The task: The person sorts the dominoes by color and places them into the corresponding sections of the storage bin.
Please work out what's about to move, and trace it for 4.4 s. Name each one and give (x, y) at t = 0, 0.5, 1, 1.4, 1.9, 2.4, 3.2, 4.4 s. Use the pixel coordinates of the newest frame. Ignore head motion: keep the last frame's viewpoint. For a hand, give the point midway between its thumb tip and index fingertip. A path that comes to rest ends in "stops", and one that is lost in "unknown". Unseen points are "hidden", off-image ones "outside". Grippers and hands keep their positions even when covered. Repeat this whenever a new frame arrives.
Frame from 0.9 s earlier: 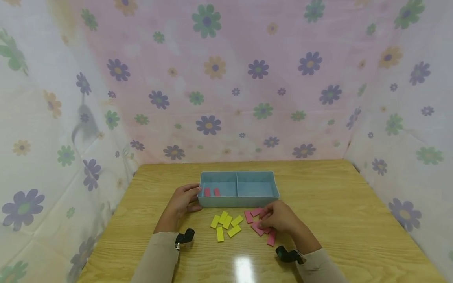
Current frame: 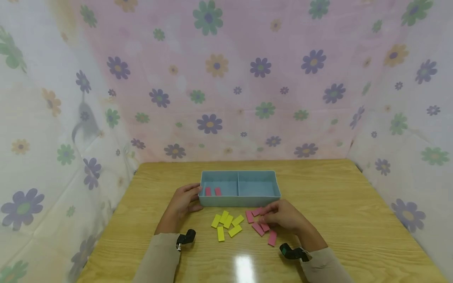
pink domino: (264, 226) (266, 218) (260, 208) (256, 198) (249, 187) (241, 183) (233, 181) (227, 183)
right hand: (264, 219) (267, 213) (265, 203) (261, 194) (254, 183) (246, 178) (236, 176) (231, 179)

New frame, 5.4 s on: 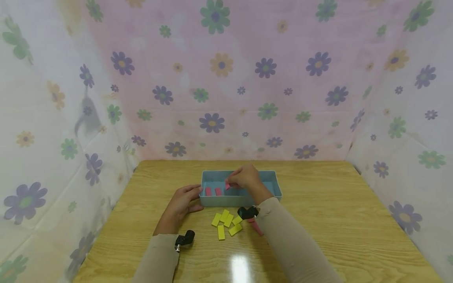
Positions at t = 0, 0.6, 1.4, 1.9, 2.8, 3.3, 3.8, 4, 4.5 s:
pink domino: (227, 184) (225, 186) (223, 190) (222, 191) (219, 192) (215, 193) stops
right hand: (231, 181) (228, 183) (229, 184) (227, 176) (221, 175) (218, 175) (222, 176) (224, 175) (232, 176)

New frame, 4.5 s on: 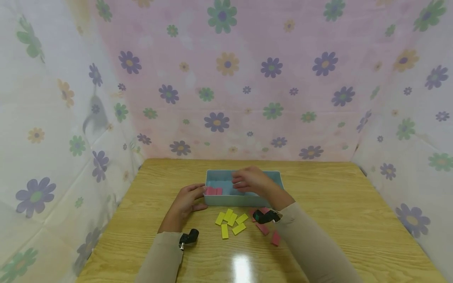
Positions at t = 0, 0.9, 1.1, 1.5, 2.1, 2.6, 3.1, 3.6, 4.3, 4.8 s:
right hand: (237, 175) (261, 193) (263, 199) (266, 212) (265, 225) (265, 227) (264, 229) (266, 227) (264, 223) (264, 221)

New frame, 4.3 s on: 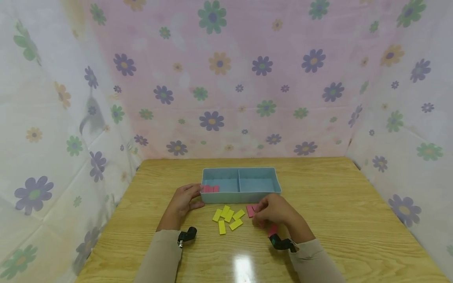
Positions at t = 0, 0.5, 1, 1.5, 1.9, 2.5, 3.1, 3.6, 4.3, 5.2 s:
pink domino: (260, 222) (258, 219) (256, 208) (251, 197) (249, 189) (242, 181) (236, 178) (229, 178) (225, 179) (224, 181)
right hand: (260, 218) (259, 216) (259, 206) (254, 194) (252, 188) (243, 178) (238, 175) (232, 175) (229, 178) (229, 180)

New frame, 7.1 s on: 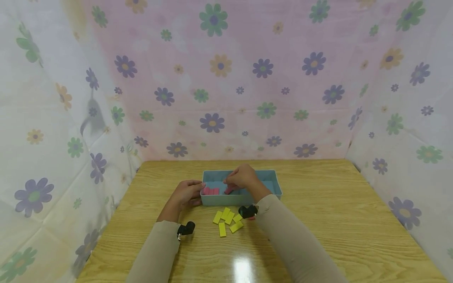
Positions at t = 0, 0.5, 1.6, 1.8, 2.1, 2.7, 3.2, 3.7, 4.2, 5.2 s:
right hand: (229, 183) (229, 181) (241, 182) (248, 184) (255, 187) (262, 194) (265, 197) (265, 201) (264, 207) (260, 217)

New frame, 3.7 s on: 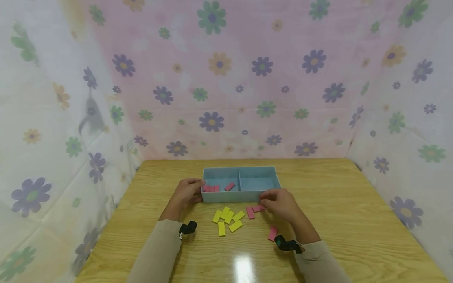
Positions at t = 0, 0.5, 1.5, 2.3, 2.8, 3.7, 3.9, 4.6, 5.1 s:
pink domino: (258, 208) (257, 214) (255, 214) (255, 215) (254, 217) (253, 208) (252, 202) (243, 189) (237, 184)
right hand: (265, 201) (263, 207) (260, 217) (259, 218) (258, 216) (257, 206) (257, 200) (246, 188) (241, 182)

